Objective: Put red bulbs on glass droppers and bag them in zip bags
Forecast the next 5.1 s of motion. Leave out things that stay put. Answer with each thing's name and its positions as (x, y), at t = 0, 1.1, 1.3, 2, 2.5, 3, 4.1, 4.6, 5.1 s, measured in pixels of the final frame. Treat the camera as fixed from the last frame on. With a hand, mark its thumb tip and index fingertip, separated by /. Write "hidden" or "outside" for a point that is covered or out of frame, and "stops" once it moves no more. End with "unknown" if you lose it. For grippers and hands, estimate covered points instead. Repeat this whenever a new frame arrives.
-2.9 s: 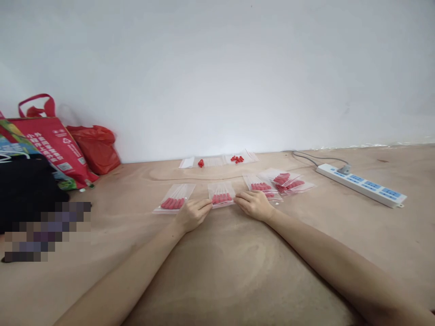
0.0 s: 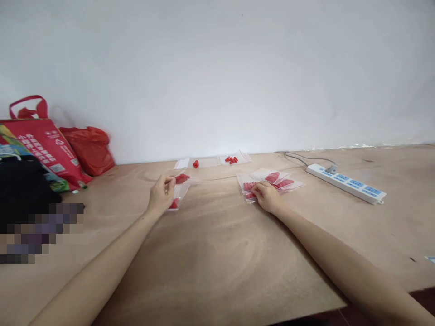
zip bag of red-bulb droppers: (179, 182) (164, 196) stops
zip bag of red-bulb droppers: (249, 185) (226, 191) (213, 192) (212, 193) (213, 192) (207, 192) (212, 192) (212, 195) (214, 194)
left hand: (175, 181)/(175, 183) (198, 209)/(201, 201) (208, 207)/(213, 203) (202, 202)/(205, 204) (203, 202)/(206, 202) (211, 205)/(215, 206) (200, 200)/(202, 202) (205, 204)/(200, 193) (216, 195)/(210, 182)
right hand: (254, 190)/(251, 194) (227, 200)/(222, 198) (215, 203)/(211, 201) (225, 200)/(224, 202) (228, 198)/(227, 201) (216, 205)/(218, 206) (230, 199)/(227, 200) (229, 211)/(227, 197) (246, 202)/(245, 192)

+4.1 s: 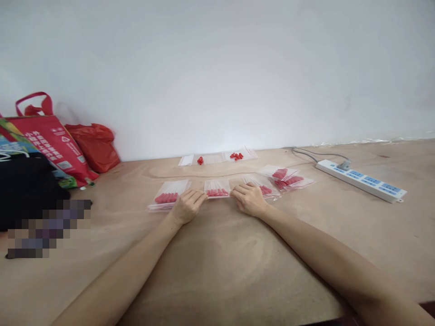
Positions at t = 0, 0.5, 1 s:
left hand: (206, 197)/(207, 199) (210, 201)/(205, 190) (221, 192)/(215, 179)
right hand: (236, 196)/(232, 197) (235, 208)/(233, 194) (253, 199)/(252, 189)

